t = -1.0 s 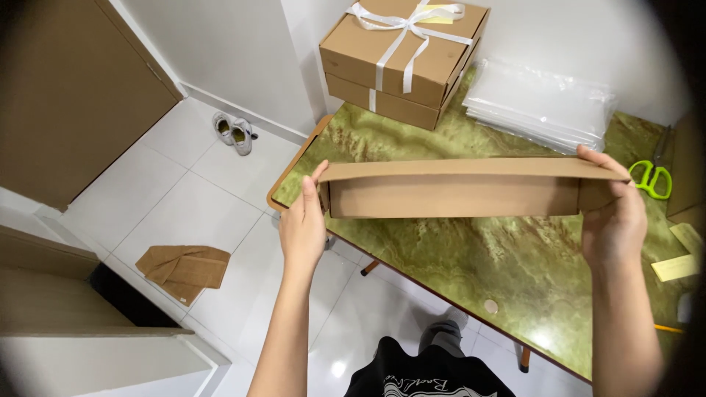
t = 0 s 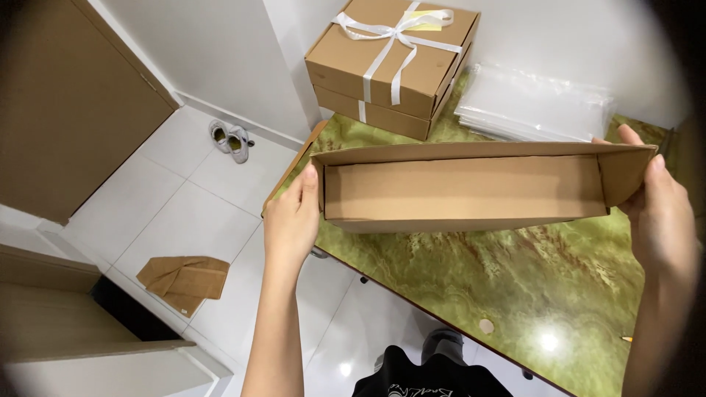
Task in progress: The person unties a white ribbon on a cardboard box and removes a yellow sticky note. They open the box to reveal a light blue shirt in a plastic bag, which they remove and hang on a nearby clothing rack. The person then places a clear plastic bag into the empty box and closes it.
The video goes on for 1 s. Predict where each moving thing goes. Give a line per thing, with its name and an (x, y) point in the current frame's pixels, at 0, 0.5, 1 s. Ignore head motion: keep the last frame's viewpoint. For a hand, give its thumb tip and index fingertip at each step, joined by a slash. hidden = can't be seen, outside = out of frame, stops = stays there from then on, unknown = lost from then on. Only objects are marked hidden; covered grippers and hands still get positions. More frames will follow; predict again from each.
left hand: (308, 171)/(318, 165) (309, 177)/(324, 169) (335, 207)/(319, 175)
right hand: (654, 155)/(623, 131) (662, 173)/(602, 150) (593, 203)/(618, 169)

